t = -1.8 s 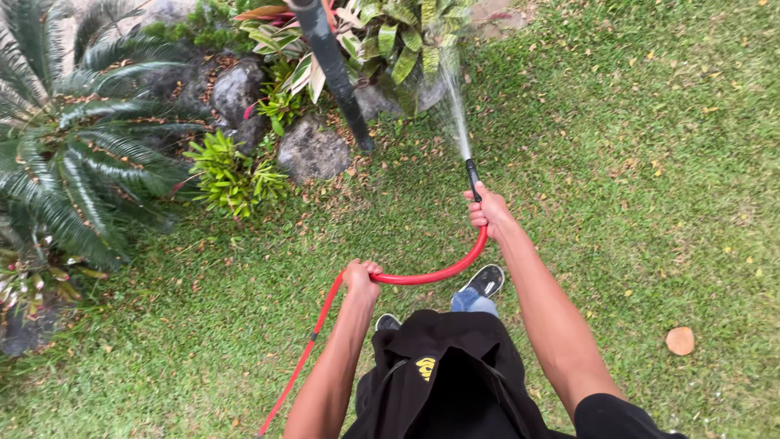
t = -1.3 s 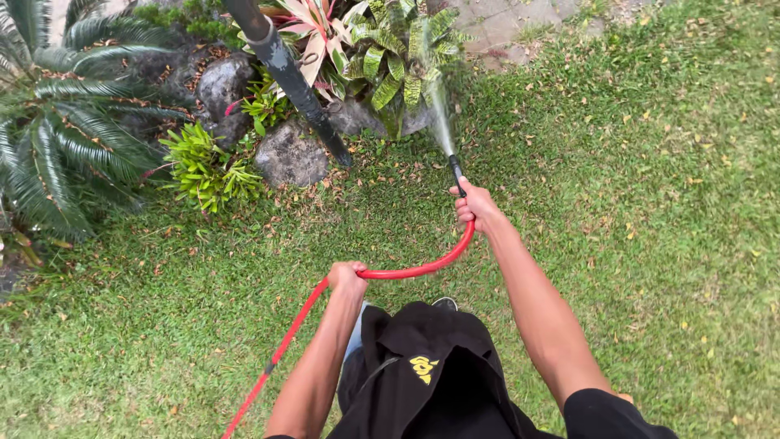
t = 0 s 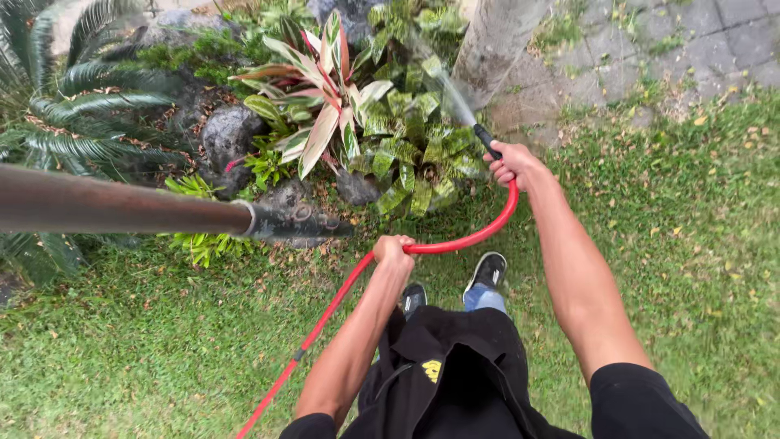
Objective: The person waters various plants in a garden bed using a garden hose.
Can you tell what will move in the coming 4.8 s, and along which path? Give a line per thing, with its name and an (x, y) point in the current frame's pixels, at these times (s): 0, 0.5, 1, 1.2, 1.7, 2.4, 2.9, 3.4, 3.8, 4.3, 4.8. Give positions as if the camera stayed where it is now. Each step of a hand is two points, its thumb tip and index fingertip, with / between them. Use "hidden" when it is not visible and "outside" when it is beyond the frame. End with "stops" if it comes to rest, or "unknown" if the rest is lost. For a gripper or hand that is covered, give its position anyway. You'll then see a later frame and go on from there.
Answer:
red garden hose with black nozzle: (461, 244) (470, 197) (473, 228) (478, 229) (481, 239) (464, 298) (489, 314) (517, 306) (539, 306) (567, 314) (567, 321)
left hand: (394, 239)/(393, 237) (392, 209)/(393, 209) (396, 246)/(399, 248) (394, 251)/(402, 252) (399, 261)/(403, 265) (379, 300)/(386, 303) (406, 309)/(411, 313) (443, 303)/(445, 306) (492, 331)/(486, 325) (547, 328)/(537, 333) (538, 356)/(539, 326)
right hand: (495, 144)/(489, 160) (493, 105)/(489, 121) (480, 140)/(478, 154) (490, 142)/(489, 157) (488, 153)/(485, 168) (470, 213)/(469, 228) (515, 225)/(506, 237) (549, 213)/(539, 225) (546, 212)/(544, 225) (559, 237)/(563, 253) (555, 247)/(559, 262)

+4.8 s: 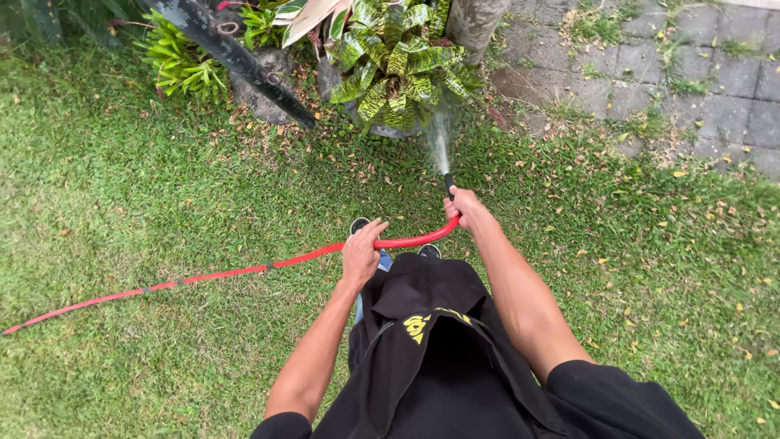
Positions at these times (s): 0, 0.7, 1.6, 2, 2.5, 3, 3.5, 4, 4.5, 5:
red garden hose with black nozzle: (419, 241) (367, 230) (286, 268) (304, 263) (261, 284) (310, 245) (373, 224) (391, 225) (395, 257) (409, 263)
left hand: (370, 247)/(384, 223) (321, 252)/(321, 228) (252, 312)/(234, 294) (263, 295)/(253, 275) (238, 327)/(216, 313) (254, 269)/(245, 241) (315, 227)/(323, 195) (338, 229)/(348, 199) (347, 260)/(359, 229) (361, 267)/(375, 237)
right hand: (451, 185)/(446, 198) (384, 146)/(378, 159) (279, 183)/(277, 198) (319, 178)/(313, 193) (236, 202)/(236, 221) (333, 158)/(327, 172) (428, 150)/(417, 159) (440, 147)/(430, 155) (439, 193)/(429, 202) (449, 200)/(440, 209)

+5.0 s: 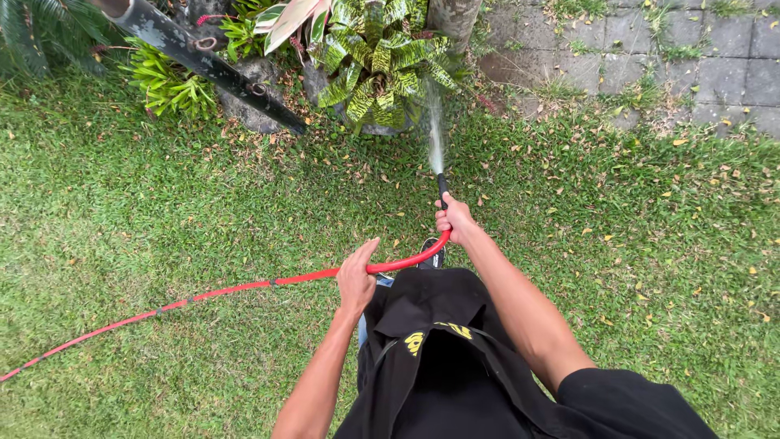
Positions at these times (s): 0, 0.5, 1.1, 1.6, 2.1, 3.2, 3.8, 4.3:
red garden hose with black nozzle: (412, 261) (418, 272) (414, 315) (423, 355) (457, 348) outside outside outside
left hand: (364, 270)/(376, 239) (370, 281)/(382, 250) (363, 324)/(379, 299) (376, 362)/(398, 339) (425, 351)/(435, 337) outside outside outside
right hand: (447, 194)/(438, 204) (461, 205)/(452, 215) (469, 248)/(456, 256) (470, 281)/(458, 288) (528, 292)/(512, 288) outside outside outside

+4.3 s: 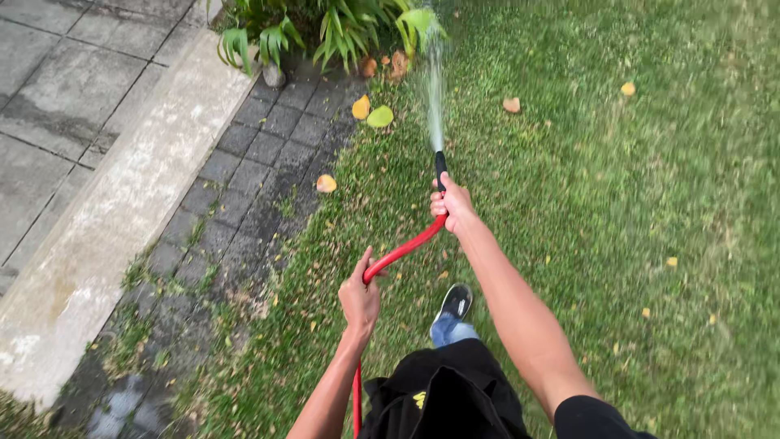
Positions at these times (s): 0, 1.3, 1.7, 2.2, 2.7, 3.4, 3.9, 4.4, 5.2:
red garden hose with black nozzle: (408, 248) outside outside outside outside outside outside outside outside
left hand: (371, 272)/(368, 243) outside outside outside outside outside outside outside outside
right hand: (445, 174)/(436, 184) outside outside outside outside outside outside outside outside

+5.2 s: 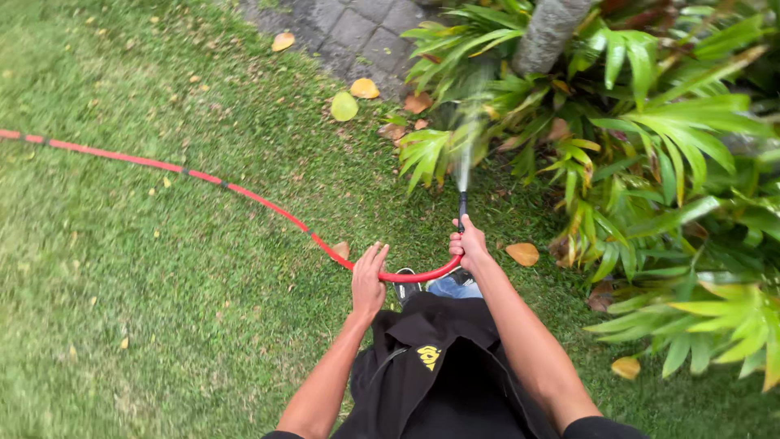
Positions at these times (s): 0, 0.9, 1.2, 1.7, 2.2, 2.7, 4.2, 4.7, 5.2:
red garden hose with black nozzle: (422, 277) (371, 357) (363, 366) (331, 375) (321, 362) (335, 348) (486, 330) (499, 280) (511, 280)
left hand: (379, 267)/(385, 245) (366, 380)/(342, 367) (364, 390)/(341, 382) (325, 414)/(297, 405) (282, 399)/(261, 397) (300, 378)/(274, 364) (451, 329)/(467, 304) (472, 262)/(483, 244) (475, 263)/(499, 250)
right hand: (466, 216)/(455, 222) (284, 339)/(288, 342) (273, 348)/(285, 347) (260, 332)/(264, 338) (294, 284)/(296, 293) (321, 267)/(319, 277) (523, 273)/(511, 278) (569, 243)/(554, 242) (594, 260)/(579, 257)

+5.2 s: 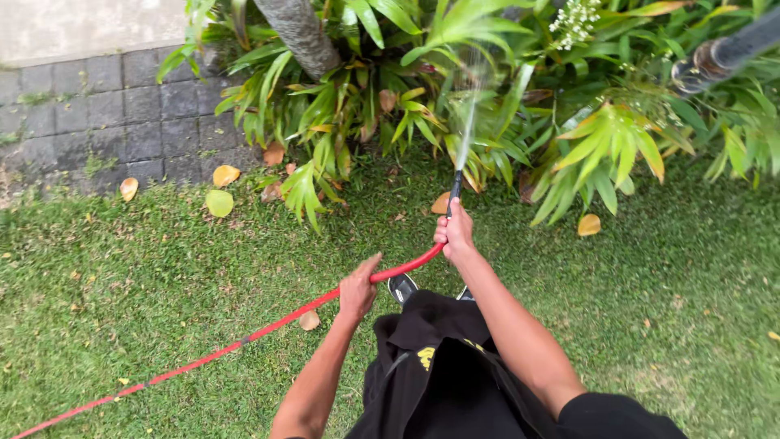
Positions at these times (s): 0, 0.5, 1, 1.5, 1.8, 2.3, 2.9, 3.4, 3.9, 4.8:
red garden hose with black nozzle: (408, 266) (473, 236) (613, 211) (645, 200) (576, 222) (554, 241) (499, 267) (469, 256) (455, 255) (412, 283)
left hand: (370, 276)/(379, 251) (428, 242)/(449, 220) (571, 216)/(598, 196) (598, 207)/(624, 190) (538, 232)/(557, 203) (517, 255)/(533, 225) (477, 262)/(459, 239) (415, 244)/(421, 239) (383, 216)/(385, 225) (335, 265)/(346, 273)
right hand: (457, 199)/(447, 204) (542, 174)/(526, 176) (705, 145)/(680, 148) (726, 126)/(703, 135) (635, 150)/(619, 157) (599, 160)/(583, 164) (557, 210)/(543, 214) (537, 195)/(524, 200) (528, 200)/(511, 203) (449, 202)/(436, 210)

